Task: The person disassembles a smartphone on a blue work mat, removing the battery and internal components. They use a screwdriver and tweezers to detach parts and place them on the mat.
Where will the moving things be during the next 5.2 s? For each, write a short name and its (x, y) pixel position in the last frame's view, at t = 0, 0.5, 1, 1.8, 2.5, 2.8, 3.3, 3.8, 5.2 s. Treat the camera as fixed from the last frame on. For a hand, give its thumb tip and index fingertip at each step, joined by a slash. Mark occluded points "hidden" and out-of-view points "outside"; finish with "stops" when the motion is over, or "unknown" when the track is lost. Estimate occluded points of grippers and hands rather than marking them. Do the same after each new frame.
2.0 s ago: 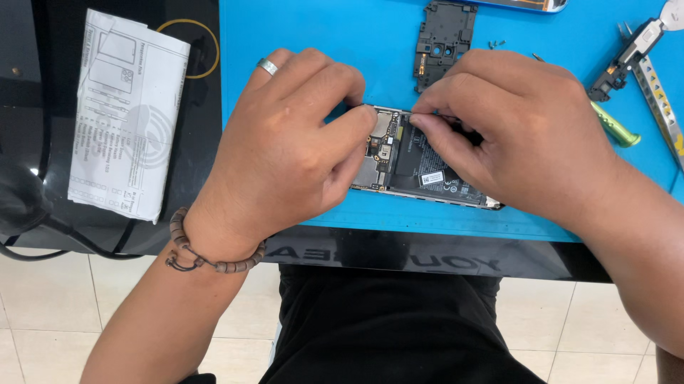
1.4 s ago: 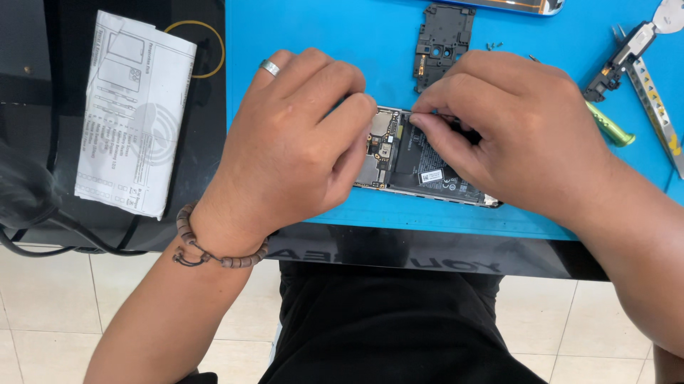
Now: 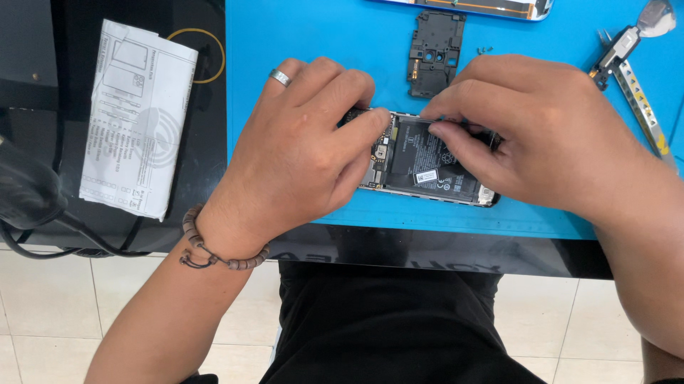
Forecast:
opened smartphone body with battery: (404, 155) (407, 154) (407, 155) (412, 159) (414, 162) (418, 163) (438, 163) (442, 169) (482, 126)
left hand: (364, 115)/(366, 128) (393, 145)/(384, 120) (410, 170)/(396, 121) (437, 215)/(438, 120) (444, 215)/(460, 123) (451, 214)/(469, 124) (467, 212)/(498, 128) (473, 212)/(496, 129) (492, 42)/(484, 60)
right hand: (441, 137)/(427, 112) (442, 135)/(430, 112) (443, 138)/(428, 111) (490, 79)/(477, 78) (491, 77)/(477, 75) (499, 73)/(479, 75) (510, 67)/(491, 56) (624, 1)/outside (549, 61)/(541, 11)

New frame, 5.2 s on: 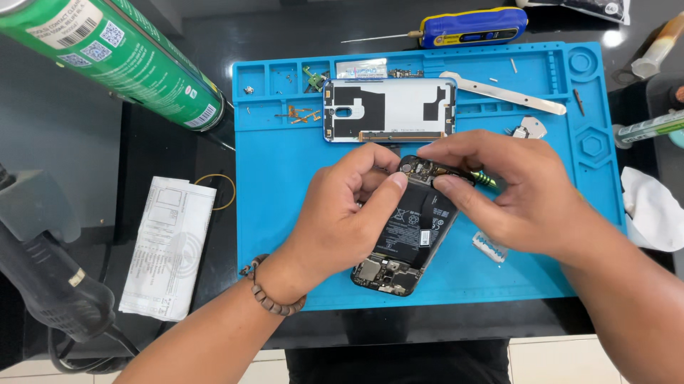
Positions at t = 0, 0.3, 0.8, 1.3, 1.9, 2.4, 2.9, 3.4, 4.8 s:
opened smartphone body with battery: (410, 226) (412, 231) (418, 228) (423, 227) (426, 231) (425, 232) (423, 231) (423, 235) (422, 239)
left hand: (401, 177)/(400, 186) (405, 182)/(401, 197) (407, 181)/(412, 189) (407, 185)/(419, 189) (414, 188)/(407, 201) (411, 187)/(407, 200) (410, 186)/(408, 200) (414, 190)/(407, 201) (421, 199)/(401, 204)
right hand: (444, 181)/(428, 154) (441, 187)/(425, 162) (440, 190)/(431, 157) (436, 184)/(433, 160) (444, 187)/(436, 162) (450, 180)/(443, 175) (447, 181)/(440, 183) (440, 191)/(435, 190) (446, 198)/(437, 173)

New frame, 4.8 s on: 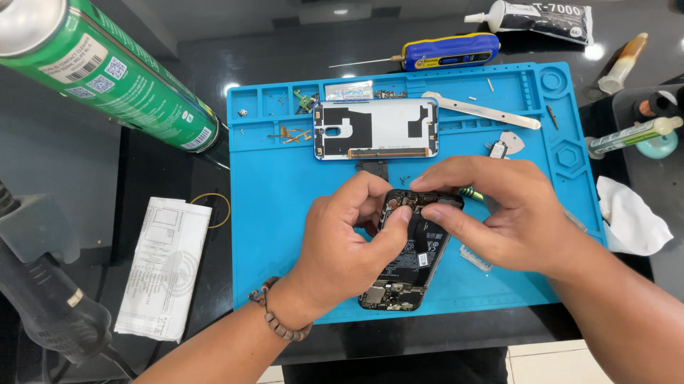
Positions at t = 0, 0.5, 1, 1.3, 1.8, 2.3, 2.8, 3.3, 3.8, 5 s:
opened smartphone body with battery: (407, 250) (407, 253) (408, 253) (408, 254) (414, 262) (415, 258) (412, 254) (408, 250) (406, 255) (395, 250)
left hand: (405, 212)/(387, 217) (408, 220)/(392, 221) (409, 220)/(392, 221) (409, 220)/(395, 221) (420, 236)/(407, 235) (415, 231)/(402, 230) (412, 227)/(399, 226) (405, 221)/(407, 193) (405, 228)/(404, 220) (397, 240)/(397, 228)
right hand: (428, 210)/(418, 187) (429, 209)/(417, 191) (424, 211)/(417, 193) (426, 212)/(425, 189) (431, 222)/(426, 191) (431, 223)/(424, 193) (435, 221)/(427, 189) (430, 213)/(434, 210) (425, 224)/(428, 219) (431, 231)/(430, 228)

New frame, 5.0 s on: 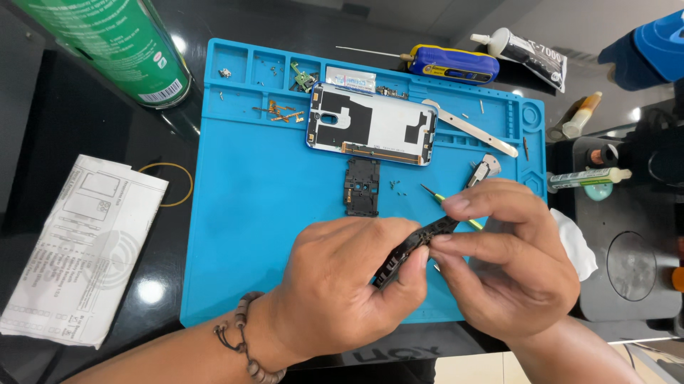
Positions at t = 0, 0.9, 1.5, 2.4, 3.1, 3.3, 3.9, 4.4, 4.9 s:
opened smartphone body with battery: (406, 261) (412, 258) stops
left hand: (423, 253)/(417, 239) (423, 253)/(422, 233) (413, 229)/(405, 215) (417, 231)/(416, 206) (416, 232)/(417, 206) (417, 232)/(416, 206) (415, 233)/(412, 207) (416, 233)/(415, 210) (409, 238)/(411, 222)
right hand: (439, 245)/(441, 242) (438, 248)/(441, 241) (494, 263)/(517, 215) (494, 287)/(512, 232) (485, 297)/(505, 244) (468, 301)/(494, 256) (454, 310)/(476, 264) (441, 309)/(465, 261) (421, 317)/(450, 280)

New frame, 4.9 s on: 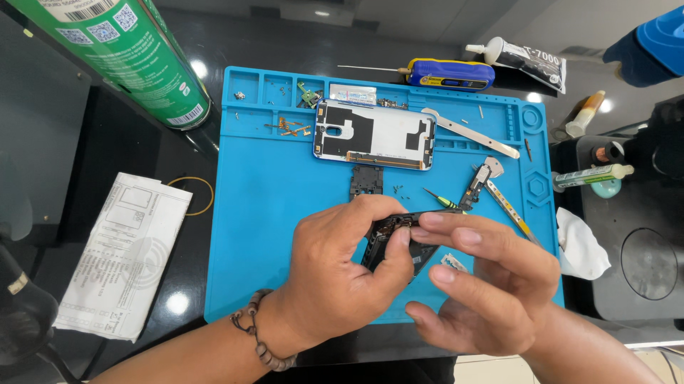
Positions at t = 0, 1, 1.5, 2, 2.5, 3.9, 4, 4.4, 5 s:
left hand: (402, 235)/(404, 221) (412, 249)/(414, 237) (414, 253)/(415, 241) (406, 253)/(408, 247) (406, 255)/(409, 252) (405, 260)/(408, 257) (404, 260)/(407, 257) (404, 254)/(408, 249) (416, 244)/(413, 232)
right hand: (418, 308)/(441, 272) (438, 328)/(474, 302) (441, 337)/(477, 310) (439, 343)/(467, 319) (440, 342)/(464, 324) (437, 321)/(459, 327) (438, 320)/(462, 326) (439, 326)/(459, 326) (446, 243)/(459, 223)

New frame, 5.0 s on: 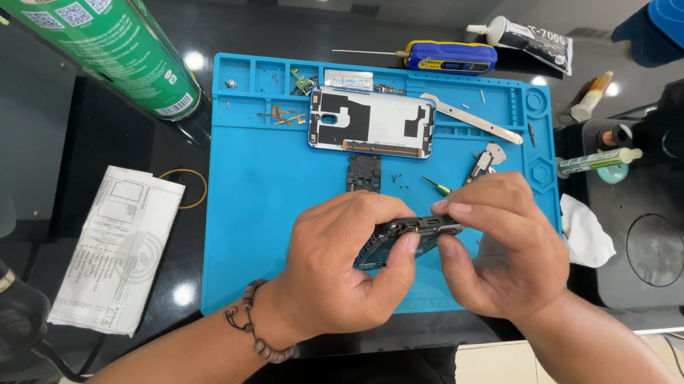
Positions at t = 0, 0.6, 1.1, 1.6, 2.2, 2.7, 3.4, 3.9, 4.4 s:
opened smartphone body with battery: (404, 241) (408, 231) (408, 240) (399, 249) (394, 252) (383, 238) (371, 243) stops
small black loudspeaker module: (479, 167) (479, 167) (479, 167) (479, 167) (479, 167) (479, 167) (491, 187) (491, 185) (485, 174)
left hand: (412, 235)/(409, 223) (396, 196)/(410, 177) (401, 203)/(383, 231) (407, 213)/(395, 222) (405, 215)/(392, 226) (391, 188)/(379, 211) (394, 206)/(404, 186) (391, 207)/(391, 173) (392, 209)/(393, 188)
right hand: (445, 233)/(458, 213) (447, 202)/(450, 172) (433, 199)/(432, 176) (425, 207)/(421, 192) (420, 210)/(419, 198) (535, 119)/(535, 94) (498, 182)/(481, 164) (502, 191)/(489, 178) (491, 184)/(485, 171)

